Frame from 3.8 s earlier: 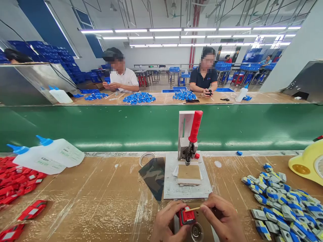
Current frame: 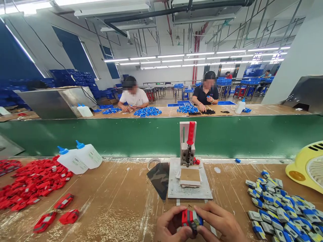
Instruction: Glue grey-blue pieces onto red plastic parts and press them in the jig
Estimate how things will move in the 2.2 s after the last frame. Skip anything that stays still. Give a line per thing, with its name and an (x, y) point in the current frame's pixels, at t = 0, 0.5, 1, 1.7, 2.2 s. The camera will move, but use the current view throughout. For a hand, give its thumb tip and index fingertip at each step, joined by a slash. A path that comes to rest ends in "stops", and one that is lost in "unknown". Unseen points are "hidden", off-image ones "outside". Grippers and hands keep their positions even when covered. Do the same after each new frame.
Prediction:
red plastic part: (187, 218) (195, 204) (177, 177) (165, 175) (174, 174)
left hand: (189, 229)/(187, 210) (186, 218)/(187, 194) (180, 183)/(178, 175) (163, 179)/(164, 173) (173, 177)/(173, 172)
right hand: (193, 230)/(186, 209) (194, 203)/(186, 192) (201, 158)/(202, 165) (200, 187)/(193, 178) (196, 186)/(189, 176)

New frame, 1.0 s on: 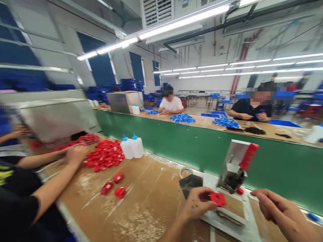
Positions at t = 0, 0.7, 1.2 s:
red plastic part: (218, 199) (204, 190) (215, 193)
left hand: (224, 208)/(218, 197) (203, 194)/(201, 187) (215, 198)/(213, 190)
right hand: (258, 189)/(257, 200) (246, 226)/(236, 209) (239, 222)/(230, 204)

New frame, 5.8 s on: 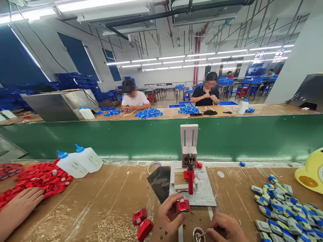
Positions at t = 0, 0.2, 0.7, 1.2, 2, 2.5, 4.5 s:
thin wooden glue stick: (203, 234) (209, 232) (195, 218) (199, 236) (195, 216) (196, 214) hidden
red plastic part: (183, 206) (185, 210) (190, 218) (185, 211) (191, 222) (191, 222) (198, 223)
left hand: (183, 213)/(183, 198) (183, 218)/(185, 202) (188, 228)/(191, 207) (184, 217)/(186, 203) (191, 232)/(192, 211) (190, 231)/(192, 211) (198, 238)/(198, 211)
right hand: (205, 225)/(209, 236) (211, 222)/(216, 235) (199, 209)/(202, 222) (200, 228)/(208, 240) (201, 207)/(204, 222) (201, 207)/(204, 222) (210, 241)/(202, 217)

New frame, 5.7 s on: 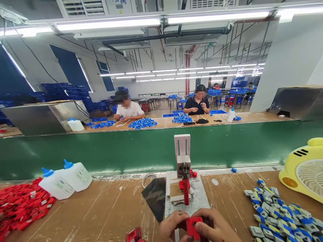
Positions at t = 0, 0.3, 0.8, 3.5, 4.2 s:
thin wooden glue stick: hidden hidden hidden outside (201, 231)
red press lever: (186, 192) (186, 192) (191, 177) (187, 191) (187, 191)
red plastic part: (194, 227) (176, 204) (172, 187) (183, 185) (183, 185)
red plastic part: hidden hidden hidden (163, 239) (182, 227)
left hand: outside/(190, 219) (178, 212)/(177, 201) (169, 193)/(172, 187) (169, 233)/(169, 221) (184, 241)/(184, 222)
right hand: (192, 225)/(188, 226) (187, 194)/(189, 198) (187, 169)/(194, 185) outside/(197, 237) (206, 219)/(207, 235)

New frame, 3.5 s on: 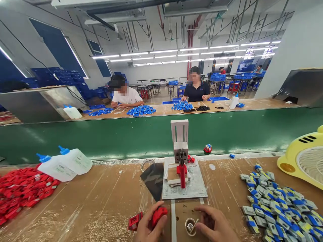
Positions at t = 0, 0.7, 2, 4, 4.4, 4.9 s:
thin wooden glue stick: (194, 225) (195, 211) (194, 213) hidden hidden hidden
red plastic part: (159, 216) (178, 207) (180, 210) hidden (187, 218) (196, 217)
grey-blue plastic piece: hidden hidden hidden (204, 208) (195, 217) (201, 209)
left hand: (165, 211)/(166, 200) (179, 217)/(179, 202) (182, 216)/(182, 203) unknown
right hand: (194, 221)/(192, 214) (200, 201)/(200, 214) (195, 204)/(199, 219) (207, 218)/(197, 200) (197, 222)/(187, 215) unknown

